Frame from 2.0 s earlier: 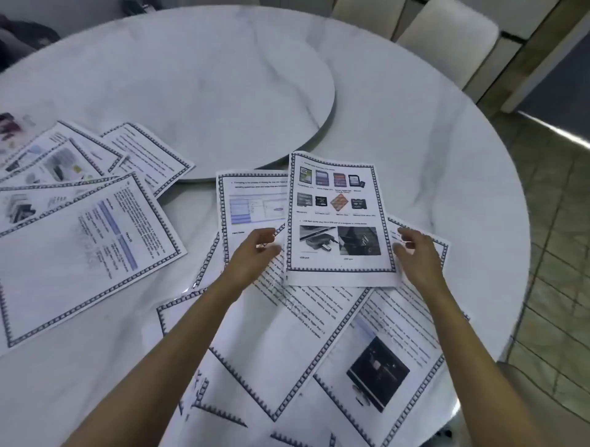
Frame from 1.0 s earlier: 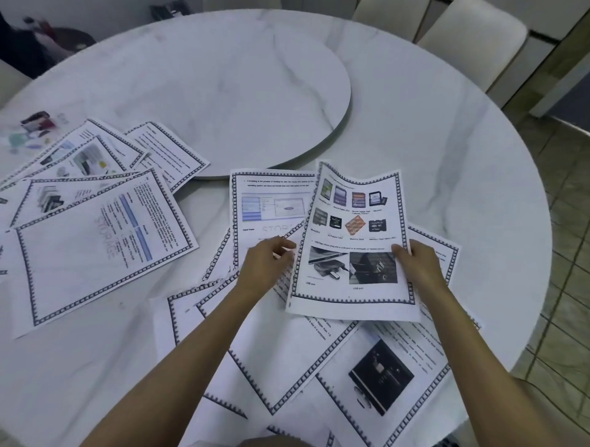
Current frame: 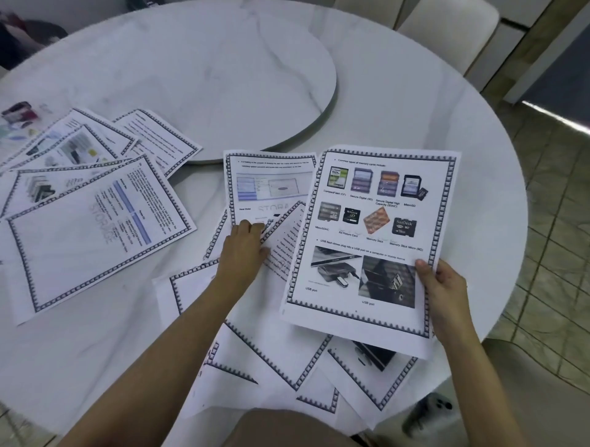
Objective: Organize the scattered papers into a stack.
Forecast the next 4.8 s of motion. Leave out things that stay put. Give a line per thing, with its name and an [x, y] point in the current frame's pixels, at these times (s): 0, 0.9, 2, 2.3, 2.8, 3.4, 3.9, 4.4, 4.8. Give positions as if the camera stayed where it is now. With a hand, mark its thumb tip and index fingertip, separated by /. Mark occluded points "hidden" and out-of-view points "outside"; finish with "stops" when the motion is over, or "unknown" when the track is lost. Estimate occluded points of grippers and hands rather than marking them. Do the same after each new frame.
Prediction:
sheet with memory card pictures: [371, 241] [375, 245] [273, 280] [263, 270] [270, 267] [446, 299] [498, 307] [495, 297] [444, 289]
text sheet with heading and blank lower half: [288, 297] [260, 271] hidden hidden hidden hidden hidden hidden hidden
sheet with black monitor picture: [378, 355] [378, 355] [378, 355] [378, 355] [378, 355] [378, 355] [378, 355] [409, 324] [386, 294]
left hand: [266, 245]/[261, 223] [205, 241]/[208, 242] [228, 253]/[228, 242] [213, 250]/[213, 232] [197, 253]/[205, 249] [303, 270]/[310, 262] [343, 289]/[329, 249] [352, 272]/[343, 272] [340, 276]/[334, 264]
right hand: [420, 257]/[411, 253] [426, 266]/[411, 258] [324, 282]/[323, 272] [316, 267]/[319, 250] [318, 256]/[314, 247] [513, 312]/[491, 292] [568, 322]/[539, 303] [575, 307]/[537, 293] [500, 288]/[481, 279]

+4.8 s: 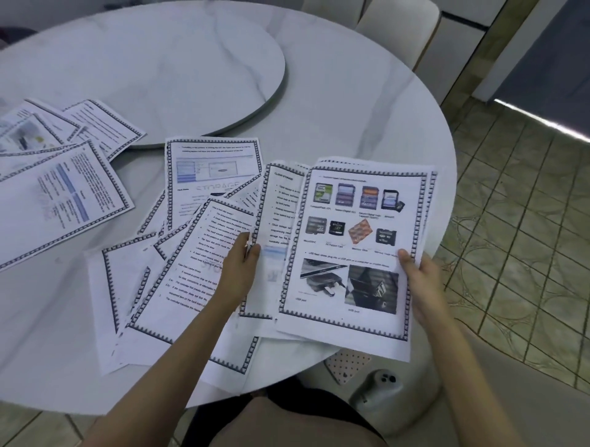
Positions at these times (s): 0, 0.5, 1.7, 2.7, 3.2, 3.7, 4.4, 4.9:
sheet with memory card pictures: [356, 253] [296, 257] [81, 236] [99, 260] [89, 267] hidden hidden hidden
numbered list sheet with STORAGE watermark: [203, 286] [203, 286] [202, 282] [186, 280] [157, 242] [76, 274] [45, 255] [67, 247]
sheet of dense bulleted text: [245, 195] [245, 195] [245, 195] [245, 195] [245, 195] [245, 195] [245, 195] [247, 250]
left hand: [258, 243]/[258, 234] [250, 243]/[229, 226] [18, 232]/[24, 225] [41, 251]/[51, 239] [34, 254]/[45, 243] [36, 256]/[54, 248] outside outside/[3, 235]
right hand: [398, 246]/[392, 243] [347, 247]/[340, 242] [265, 274]/[291, 266] [288, 255]/[286, 251] [266, 224]/[260, 219] [141, 236]/[147, 233] [269, 230]/[272, 227] [315, 240]/[331, 237]

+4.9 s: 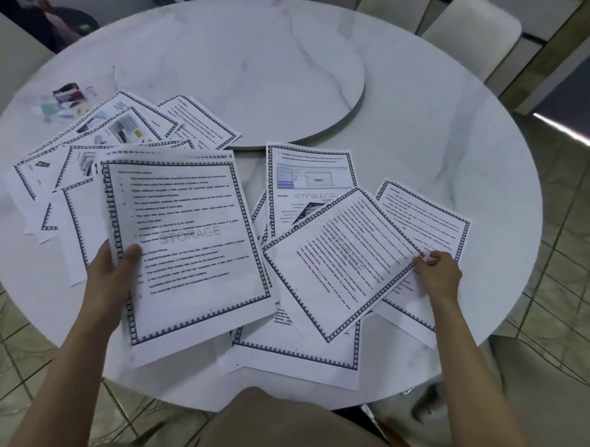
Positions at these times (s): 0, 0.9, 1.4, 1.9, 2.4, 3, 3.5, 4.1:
numbered list sheet with STORAGE watermark: [186, 247] [207, 260] [215, 263] [213, 265] [212, 269] [212, 271] [163, 291] hidden
sheet of dense bulleted text: [343, 260] [346, 261] [348, 260] [349, 257] [369, 252] [309, 215] [236, 244] [208, 274]
left hand: [136, 243]/[138, 233] [158, 251]/[160, 242] [167, 254]/[167, 244] [165, 255]/[165, 246] [162, 263]/[163, 253] [160, 264]/[162, 254] [162, 262]/[166, 253] [165, 266]/[167, 251]
right hand: [416, 256]/[429, 255] [415, 255]/[429, 250] [402, 252]/[423, 245] [390, 247]/[387, 244] [401, 237]/[403, 229] [324, 185]/[318, 177] [281, 214]/[277, 209] [239, 247]/[245, 242]

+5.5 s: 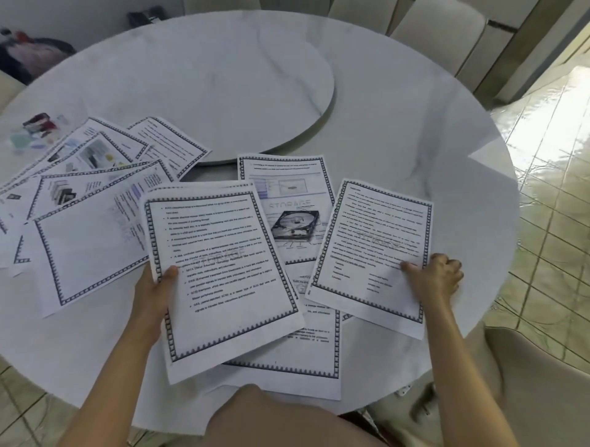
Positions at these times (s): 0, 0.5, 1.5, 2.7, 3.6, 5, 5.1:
text sheet with two-column list: [373, 251] [386, 255] [346, 218] [191, 288] [166, 274] [175, 280] [170, 283]
sheet with hard drive diagram: [289, 208] [289, 208] [289, 208] [289, 208] [290, 215] [285, 202] [264, 212]
left hand: [174, 264]/[171, 251] [183, 268]/[177, 255] [177, 275]/[176, 262] [163, 274]/[168, 262] [123, 263]/[123, 253] [139, 265]/[140, 254] [139, 266]/[141, 255]
right hand: [402, 263]/[438, 261] [425, 258]/[427, 259] [395, 207]/[391, 209] [248, 263]/[249, 256] [324, 236]/[350, 226] [344, 228]/[336, 230] [325, 234]/[320, 241]

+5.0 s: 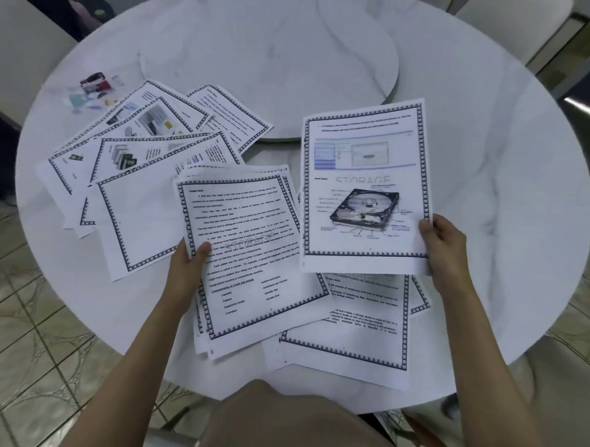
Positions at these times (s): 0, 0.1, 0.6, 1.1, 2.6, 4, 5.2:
sheet with hard drive diagram: [365, 189] [342, 198] [246, 243] [224, 261] [242, 266] hidden hidden
sheet with storage terms table: [355, 318] [355, 318] [355, 318] [355, 318] [386, 267] [241, 277] [226, 281]
sheet of text paragraphs with heading: [419, 297] [419, 297] [419, 297] [419, 297] [419, 297] [419, 297] [363, 260]
left hand: [207, 239]/[205, 227] [207, 240]/[206, 229] [203, 237]/[208, 228] [183, 244]/[185, 230] [199, 249]/[199, 234] [191, 259]/[190, 246] [176, 268]/[173, 258]
right hand: [422, 221]/[415, 223] [401, 225]/[396, 232] [310, 254]/[308, 262] [390, 263]/[390, 255] [432, 241]/[420, 247] [357, 237]/[351, 232] [407, 223]/[399, 208]

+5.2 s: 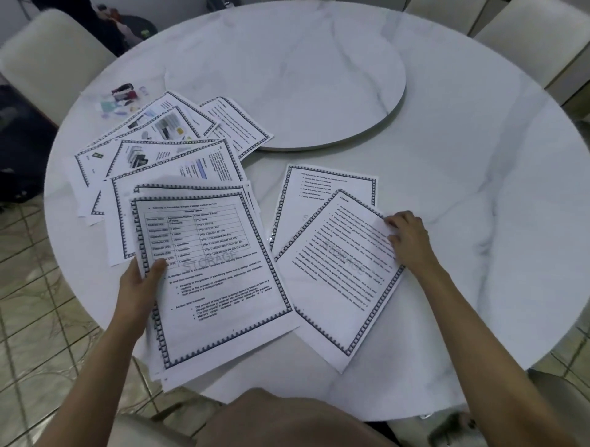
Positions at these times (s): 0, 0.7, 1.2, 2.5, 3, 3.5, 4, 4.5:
sheet with storage terms table: [210, 277] [215, 289] [187, 276] [174, 269] [146, 263] [207, 280] [215, 280] [241, 268]
sheet of text paragraphs with heading: [339, 267] [351, 273] [346, 274] [311, 244] [414, 251] [434, 253] stops
left hand: [161, 258]/[162, 249] [166, 274]/[168, 264] [138, 260]/[141, 249] [122, 248]/[128, 238] [84, 241]/[91, 236] [158, 262]/[163, 254] [164, 258]/[171, 251] [191, 251]/[198, 241]
right hand: [395, 237]/[388, 221] [385, 224]/[369, 212] [375, 277]/[411, 273] [352, 234]/[350, 229] [457, 244]/[452, 243] [478, 249]/[479, 244] [389, 239]/[386, 232] [298, 250]/[303, 248]

